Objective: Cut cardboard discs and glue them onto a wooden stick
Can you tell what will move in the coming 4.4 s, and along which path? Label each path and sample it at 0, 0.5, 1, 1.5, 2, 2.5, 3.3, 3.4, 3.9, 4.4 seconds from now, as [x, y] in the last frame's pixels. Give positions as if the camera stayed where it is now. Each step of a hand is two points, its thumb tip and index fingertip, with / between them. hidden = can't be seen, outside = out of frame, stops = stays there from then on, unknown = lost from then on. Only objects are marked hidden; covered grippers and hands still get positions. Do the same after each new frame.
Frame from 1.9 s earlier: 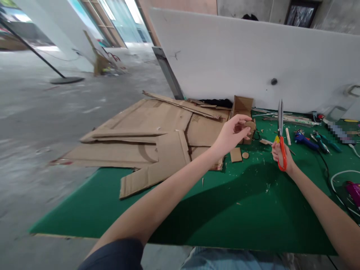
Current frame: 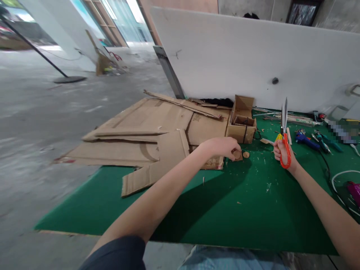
scissors with orange and yellow handles: [284, 137] [281, 137] [278, 138] [275, 142] [272, 146] stops
cardboard disc: [237, 153] [236, 152] [239, 152] [240, 156] [237, 159] [238, 162] stops
cardboard disc: [246, 154] [246, 154] [246, 154] [246, 154] [246, 154] [247, 153] [249, 150] [248, 150] [243, 150] [252, 134]
small cardboard rectangle: [237, 156] [237, 155] [239, 157] [240, 162] [237, 163] stops
left hand: [236, 160]/[240, 153] [237, 155]/[242, 143] [240, 158]/[238, 151] [241, 164]/[241, 156] [238, 164]/[239, 156] [249, 155]/[248, 153] [245, 156]/[254, 151] [244, 156]/[252, 153] [241, 155]/[245, 152] [253, 139]/[247, 135]

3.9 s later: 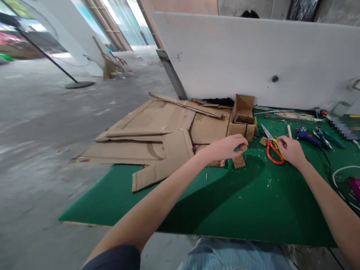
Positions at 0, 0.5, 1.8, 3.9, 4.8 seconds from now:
scissors with orange and yellow handles: [273, 144] [273, 144] [271, 143] [265, 145] [265, 144]
cardboard disc: [244, 147] [251, 132] [248, 126] [253, 126] [253, 127]
flat wooden craft stick: [290, 133] [290, 133] [282, 138] [282, 141] [282, 141]
left hand: [242, 152]/[246, 150] [253, 136]/[247, 132] [250, 127]/[245, 127] [254, 123]/[250, 126] [254, 124]/[250, 127]
right hand: [278, 142]/[276, 142] [260, 155]/[255, 152] [280, 154]/[277, 144] [260, 154]/[264, 146] [260, 153]/[266, 148]

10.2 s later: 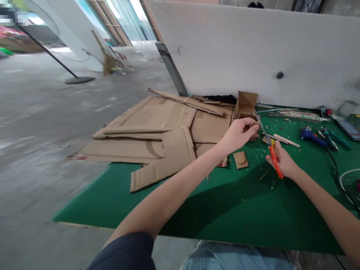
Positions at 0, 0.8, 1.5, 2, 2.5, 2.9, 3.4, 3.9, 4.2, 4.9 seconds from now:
left hand: [259, 126]/[258, 132] [259, 125]/[257, 132] [257, 128]/[253, 135] [257, 125]/[256, 125] [257, 126]/[257, 124] [255, 132]/[257, 129] [261, 127]/[256, 132] [262, 126]/[255, 133] [260, 124]/[256, 131] [254, 119]/[249, 120]

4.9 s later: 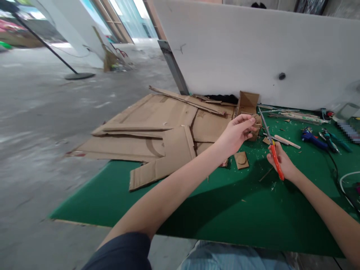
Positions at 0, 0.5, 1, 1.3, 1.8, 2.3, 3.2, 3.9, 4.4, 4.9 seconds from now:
cardboard disc: [256, 119] [257, 121] [256, 122] [257, 122] [255, 123] [256, 126] [255, 128] [256, 126] [256, 125] [252, 126]
left hand: [256, 119]/[251, 121] [260, 124]/[255, 126] [261, 124]/[254, 126] [262, 123]/[257, 129] [262, 125]/[254, 130] [261, 128]/[256, 132] [261, 131]/[254, 132] [260, 129]/[254, 132] [261, 126]/[256, 131] [258, 128]/[250, 134]

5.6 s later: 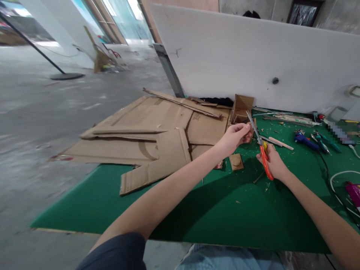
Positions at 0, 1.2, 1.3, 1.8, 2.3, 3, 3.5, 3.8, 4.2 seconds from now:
scissors with orange and yellow handles: [262, 146] [268, 145] [272, 143] [267, 145] [263, 150] [264, 148] stops
left hand: [253, 125]/[249, 133] [252, 128]/[247, 131] [251, 125]/[247, 131] [250, 121]/[242, 120] [254, 125]/[250, 128] [257, 127]/[253, 132] [258, 128]/[254, 133] [257, 127]/[253, 132] [252, 124]/[246, 124]
right hand: [256, 157]/[263, 153] [261, 155]/[263, 152] [264, 152]/[265, 150] [261, 156]/[261, 146] [256, 159]/[259, 152] stops

